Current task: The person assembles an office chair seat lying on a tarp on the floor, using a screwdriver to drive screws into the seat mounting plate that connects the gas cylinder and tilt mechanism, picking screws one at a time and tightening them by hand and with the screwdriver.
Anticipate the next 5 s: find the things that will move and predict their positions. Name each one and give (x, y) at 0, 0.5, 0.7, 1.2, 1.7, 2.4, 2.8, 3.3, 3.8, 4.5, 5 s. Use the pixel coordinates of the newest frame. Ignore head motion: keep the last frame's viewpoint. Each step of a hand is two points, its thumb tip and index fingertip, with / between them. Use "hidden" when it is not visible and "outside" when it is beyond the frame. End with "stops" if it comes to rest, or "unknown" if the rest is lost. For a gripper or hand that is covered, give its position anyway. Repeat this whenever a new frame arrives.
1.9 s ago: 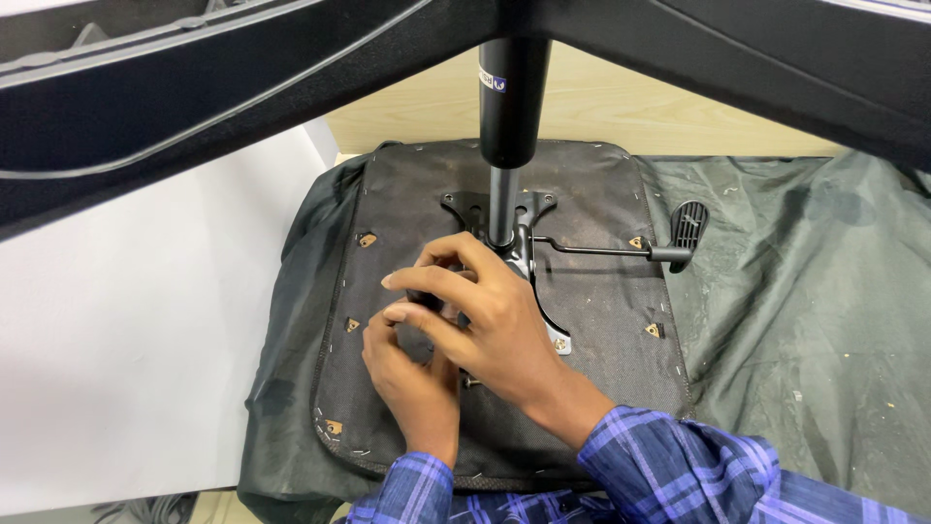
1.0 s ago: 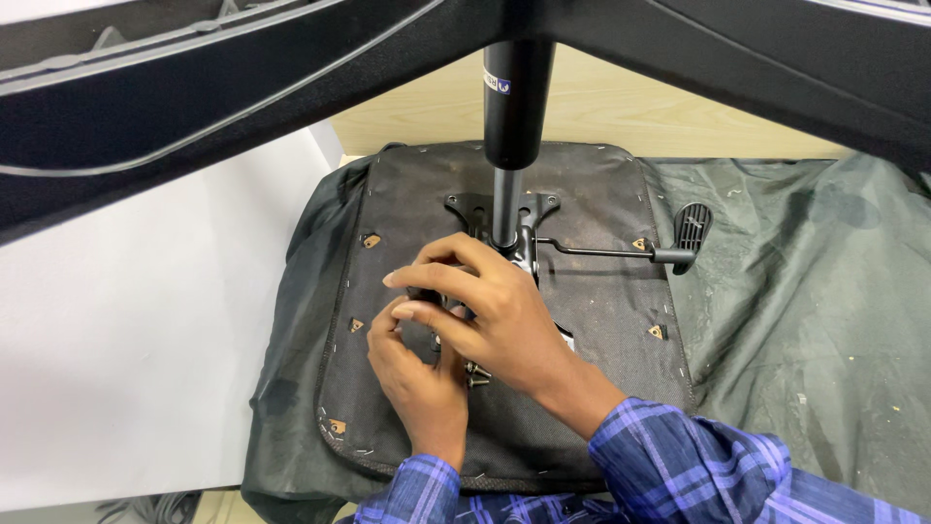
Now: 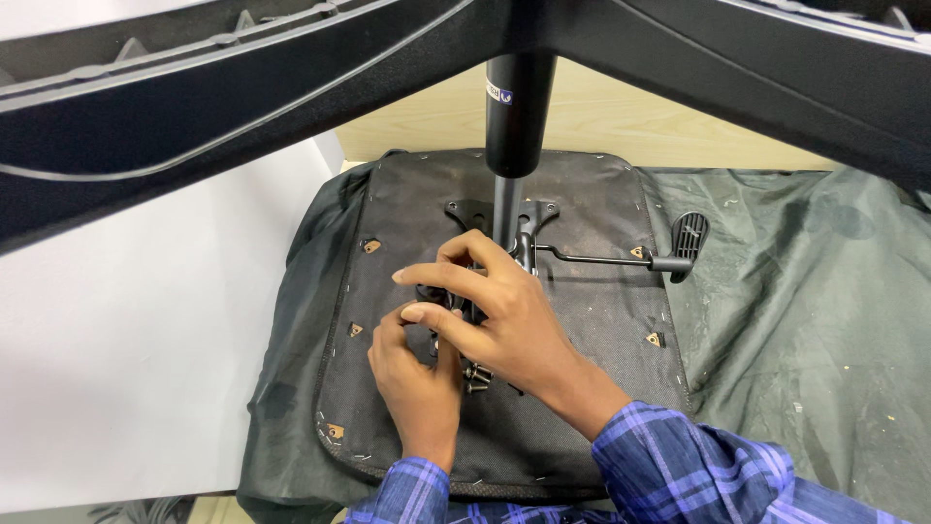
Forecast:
right hand: (418, 315)/(409, 277) (429, 301)/(404, 263) (420, 306)/(400, 272) (412, 317)/(396, 278) (421, 311)/(407, 276) (421, 308)/(401, 280) (415, 306)/(395, 279) (413, 312)/(404, 278) (412, 315)/(394, 272) stops

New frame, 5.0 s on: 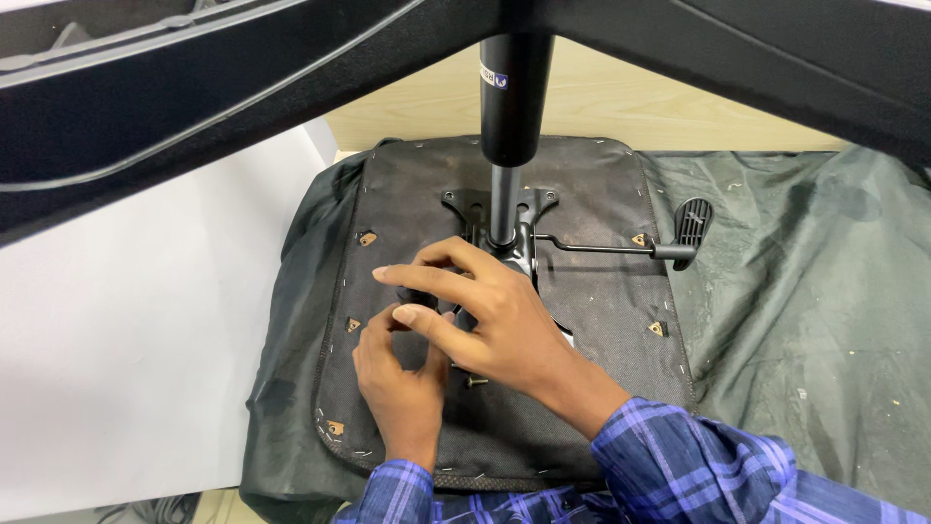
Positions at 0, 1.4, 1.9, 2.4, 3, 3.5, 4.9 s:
black-handled screwdriver: (417, 298) (412, 300) (410, 304) (412, 311) (412, 313) (405, 312) (399, 308)
left hand: (445, 326)/(404, 309) (439, 322)/(413, 302) (437, 328)/(420, 311) (442, 329)/(424, 315) (443, 325)/(405, 317) (442, 333)/(419, 318) (439, 328)/(415, 307)
right hand: (407, 317)/(387, 274) (416, 306)/(388, 272) (405, 317)/(386, 279) (399, 323)/(378, 292) (394, 332)/(383, 298) (402, 328)/(373, 292) (403, 324)/(369, 289)

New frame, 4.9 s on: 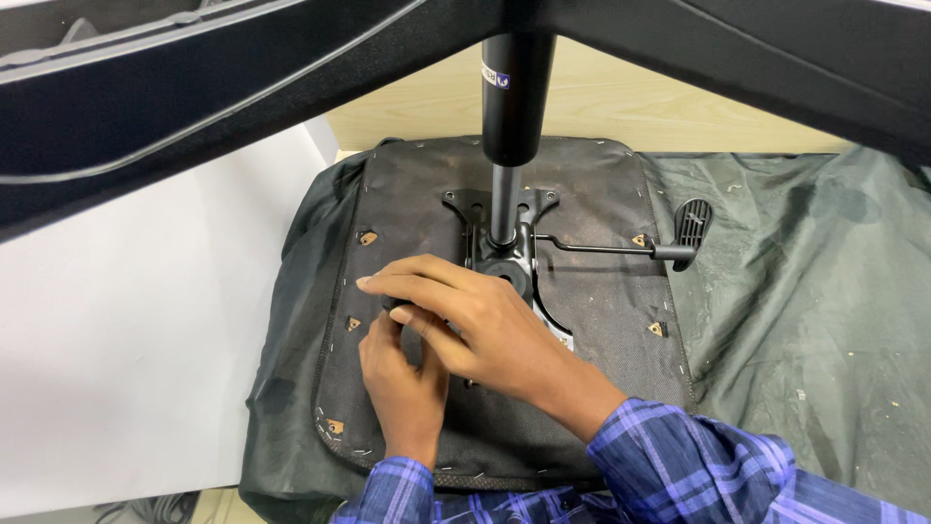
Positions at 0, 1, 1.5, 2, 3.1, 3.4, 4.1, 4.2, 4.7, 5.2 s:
black-handled screwdriver: (399, 306) (402, 303) (402, 291) (424, 295) (540, 371) (540, 368) (532, 353) (530, 351) (512, 331) (492, 303)
brass-colored screw: hidden hidden hidden hidden hidden hidden (450, 363) (446, 361) (445, 326) (454, 297)
left hand: (438, 326)/(415, 305) (434, 351)/(423, 341) (434, 349)/(424, 342) (440, 350)/(420, 342) (468, 390)/(463, 368) (465, 387)/(463, 363) (454, 358)/(447, 349) (453, 355)/(446, 347) (440, 319)/(453, 318) (448, 292)/(456, 294)
right hand: (402, 320)/(369, 285) (408, 321)/(371, 280) (404, 300)/(376, 262) (413, 313)/(399, 265) (480, 396)/(484, 377) (477, 393)/(480, 370) (464, 369)/(462, 337) (459, 366)/(464, 338) (454, 336)/(464, 308) (462, 307)/(463, 287)

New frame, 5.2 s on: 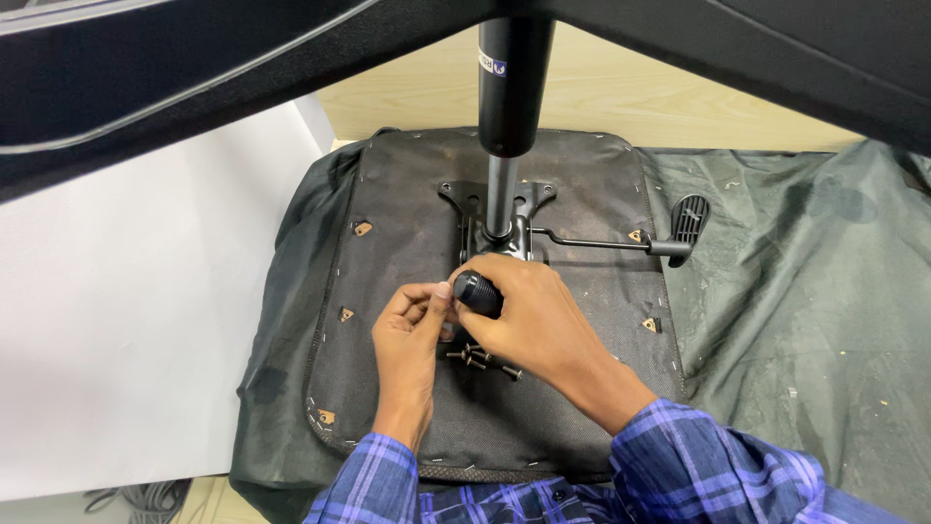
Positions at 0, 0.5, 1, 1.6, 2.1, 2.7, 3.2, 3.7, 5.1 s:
black-handled screwdriver: (487, 298) (531, 244) (612, 181) (603, 182) (606, 181) (598, 181) (595, 183) (593, 185) (577, 122)
brass-colored screw: (449, 291) (485, 234) (552, 179) hidden hidden hidden hidden hidden (551, 181)
left hand: (443, 287)/(451, 289) (476, 277)/(465, 254) (509, 268)/(508, 247) stops
right hand: (457, 301)/(458, 282) (494, 244)/(497, 228) (560, 177)/(563, 167) (555, 197)/(559, 180) (562, 195)/(562, 176) (550, 185)/(560, 168) (552, 179)/(558, 173) (553, 182)/(560, 176) (557, 124)/(573, 118)

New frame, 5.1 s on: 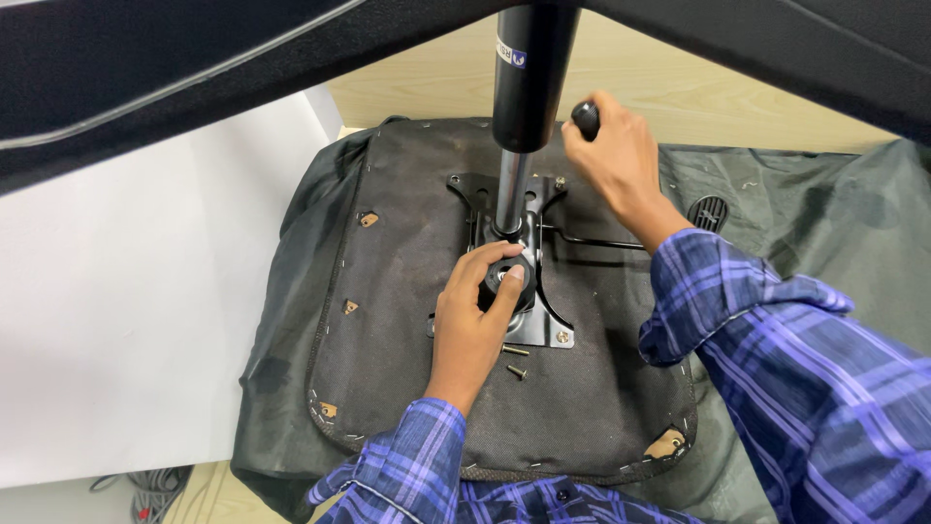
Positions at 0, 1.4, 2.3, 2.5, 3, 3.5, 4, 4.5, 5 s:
black-handled screwdriver: (589, 122) (625, 127) (631, 147) (632, 152) (630, 151) (602, 118) (593, 125) (590, 124) (585, 117)
right hand: (568, 124)/(584, 117) (627, 80)/(664, 71) (645, 105)/(675, 98) (651, 111)/(680, 107) (646, 107)/(677, 108) (600, 86)/(622, 47) (586, 80)/(604, 56) (607, 70)/(610, 42) (607, 60)/(608, 19)

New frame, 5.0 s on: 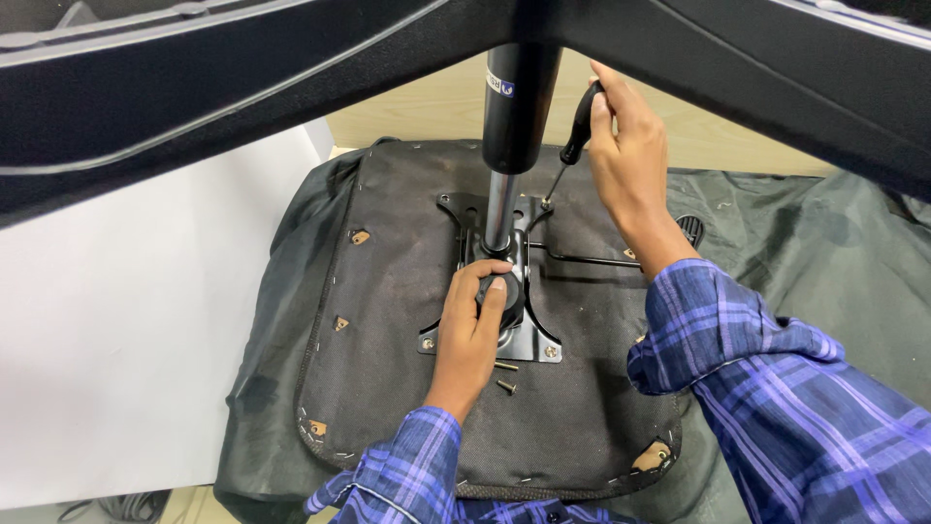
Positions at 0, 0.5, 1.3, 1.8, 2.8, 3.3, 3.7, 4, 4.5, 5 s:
right hand: (595, 90)/(596, 54) (578, 100)/(585, 78) (585, 108)/(594, 91) (599, 105)/(595, 62) (589, 113)/(598, 95) (596, 105)/(596, 71) (599, 111)/(598, 74) (587, 111)/(596, 93) (590, 111)/(594, 73) (573, 109)/(575, 77)

